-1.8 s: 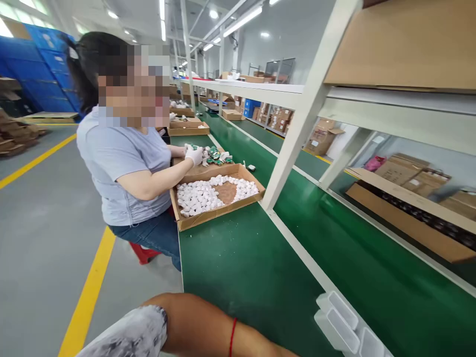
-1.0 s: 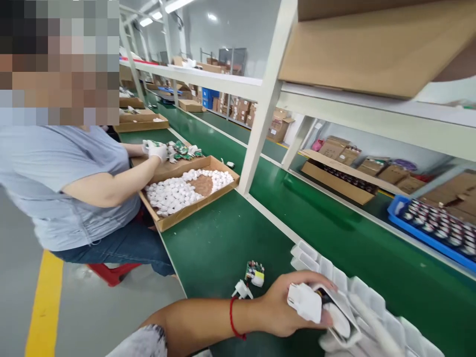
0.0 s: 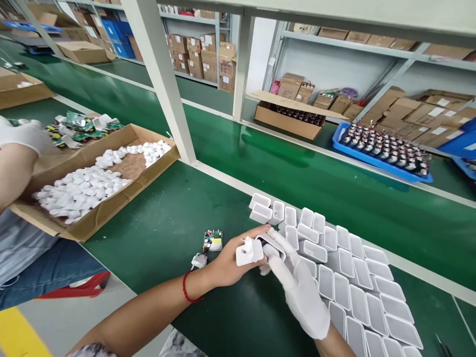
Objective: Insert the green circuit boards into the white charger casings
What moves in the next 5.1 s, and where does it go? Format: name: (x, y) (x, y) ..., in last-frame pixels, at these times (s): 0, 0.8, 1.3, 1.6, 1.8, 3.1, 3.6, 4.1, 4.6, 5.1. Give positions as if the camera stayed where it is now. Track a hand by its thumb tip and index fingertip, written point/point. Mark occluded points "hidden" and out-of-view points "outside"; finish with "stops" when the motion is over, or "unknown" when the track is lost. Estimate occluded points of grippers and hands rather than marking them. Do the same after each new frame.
white charger casing with board and plug cap: (270, 248) (270, 262) (312, 267) (290, 263) hidden hidden hidden (315, 190) (389, 227) (389, 227)
green circuit board with plug cap: (213, 240) (213, 240) (213, 240) (213, 240) (213, 240) (216, 241) (212, 241) (216, 232) (247, 253) (294, 258)
left hand: (267, 259)/(271, 229) (268, 255)/(272, 243) (245, 254)/(252, 236) (227, 239)/(228, 224) (228, 241)/(231, 227) (226, 252)/(227, 233) (223, 252)/(227, 230) (221, 240)/(228, 209) (254, 288)/(244, 217) (288, 313)/(286, 231)
right hand: (270, 249)/(265, 227) (276, 260)/(269, 233) (310, 250)/(298, 230) (298, 242)/(285, 233) unknown

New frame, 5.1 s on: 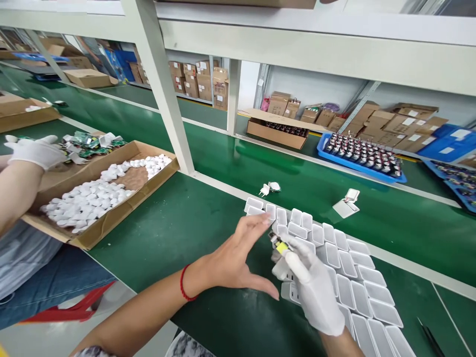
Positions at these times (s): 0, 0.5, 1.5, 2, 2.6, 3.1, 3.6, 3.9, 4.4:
green circuit board with plug cap: (280, 245) (298, 236) (267, 238) (254, 240) (254, 236) (252, 237) (255, 239) stops
white charger casing: (255, 212) (255, 215) (249, 243) (245, 251) (252, 250) stops
left hand: (277, 290)/(269, 217) (252, 220)/(252, 220) (243, 252)/(255, 225) (251, 271)/(253, 231) (251, 266)/(261, 234) stops
right hand: (284, 244)/(278, 233) (290, 246)/(305, 224) (280, 253)/(283, 228) (269, 257)/(268, 233) (270, 254)/(262, 230) (269, 252)/(261, 234) (269, 253)/(264, 235) (270, 253)/(263, 240) (270, 257)/(264, 240)

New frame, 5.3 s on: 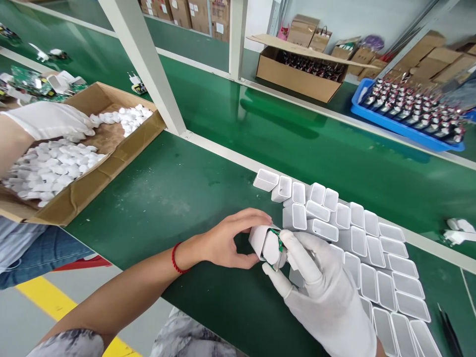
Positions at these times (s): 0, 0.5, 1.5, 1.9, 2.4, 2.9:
green circuit board with plug cap: (273, 248) (259, 231) (269, 248) (270, 255) (272, 251) (272, 261)
white charger casing: (260, 240) (256, 230) (266, 249) (267, 255) (267, 254) (265, 268)
left hand: (258, 258)/(278, 225) (262, 256)/(257, 206) (265, 256)/(265, 241) (263, 268)/(263, 248) (266, 266)/(267, 250) (262, 268)/(257, 258)
right hand: (283, 254)/(277, 234) (280, 254)/(290, 223) (263, 252)/(262, 217) (262, 255)/(262, 224) (265, 253)/(255, 227) (261, 258)/(253, 243)

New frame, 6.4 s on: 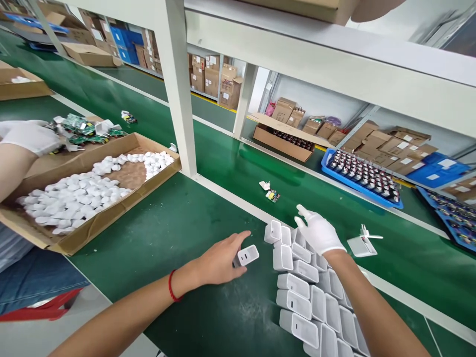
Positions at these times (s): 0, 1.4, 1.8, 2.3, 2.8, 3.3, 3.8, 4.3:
green circuit board with plug cap: (272, 195) (307, 292) (278, 289) (268, 281) (266, 281) (264, 278) stops
white charger casing: (247, 256) (253, 274) (262, 277) (258, 278) stops
left hand: (244, 268)/(250, 235) (252, 297)/(258, 262) (267, 303)/(272, 261) (262, 300)/(269, 262) stops
right hand: (298, 217)/(295, 207) (327, 294)/(333, 240) (285, 299)/(318, 254) (276, 302)/(305, 264) (277, 301)/(298, 268) (278, 300)/(297, 268) (275, 298)/(289, 266) (276, 297)/(290, 272)

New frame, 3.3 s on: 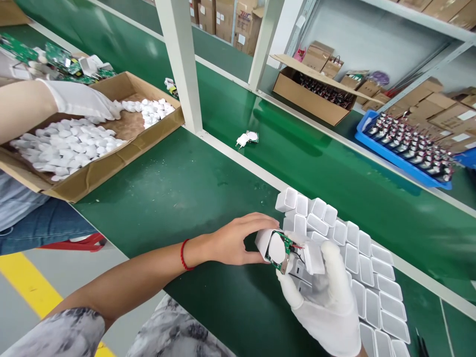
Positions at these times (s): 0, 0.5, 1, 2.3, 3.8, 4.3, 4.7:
white charger casing: (265, 243) (264, 242) (263, 244) (266, 244) (273, 248) (278, 255) (286, 258)
left hand: (271, 264)/(282, 229) (272, 266)/(282, 231) (270, 266)/(283, 233) (271, 266)/(278, 228) (266, 255)/(283, 226) stops
right hand: (288, 269)/(324, 241) (284, 266)/(312, 238) (287, 266)/(317, 246) (272, 264)/(298, 227) (276, 250)/(265, 224) (282, 248)/(262, 233) (290, 248)/(283, 229)

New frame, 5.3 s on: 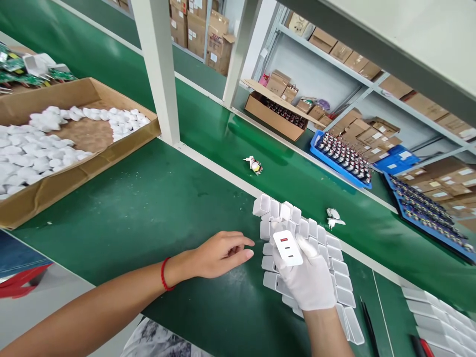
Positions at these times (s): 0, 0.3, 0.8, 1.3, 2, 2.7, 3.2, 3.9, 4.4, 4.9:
white charger casing: (287, 248) (233, 258) (223, 264) (224, 261) (267, 237) (316, 209) stops
green circuit board with plug cap: (256, 167) (256, 167) (256, 167) (256, 167) (296, 183) (316, 191) (375, 218) (264, 245) (258, 230) (244, 226)
white charger casing: (267, 230) (267, 230) (267, 230) (267, 230) (267, 230) (267, 230) (264, 230) (249, 238) stops
left hand: (251, 250)/(255, 246) (225, 206)/(232, 208) (220, 202)/(227, 209) (216, 197)/(223, 206) (242, 243)/(247, 240) (248, 252)/(260, 240) (263, 241)/(262, 241) (252, 254)/(257, 223) stops
right hand: (294, 232)/(281, 229) (242, 258)/(239, 240) (236, 273)/(229, 258) (235, 269)/(228, 256) unknown

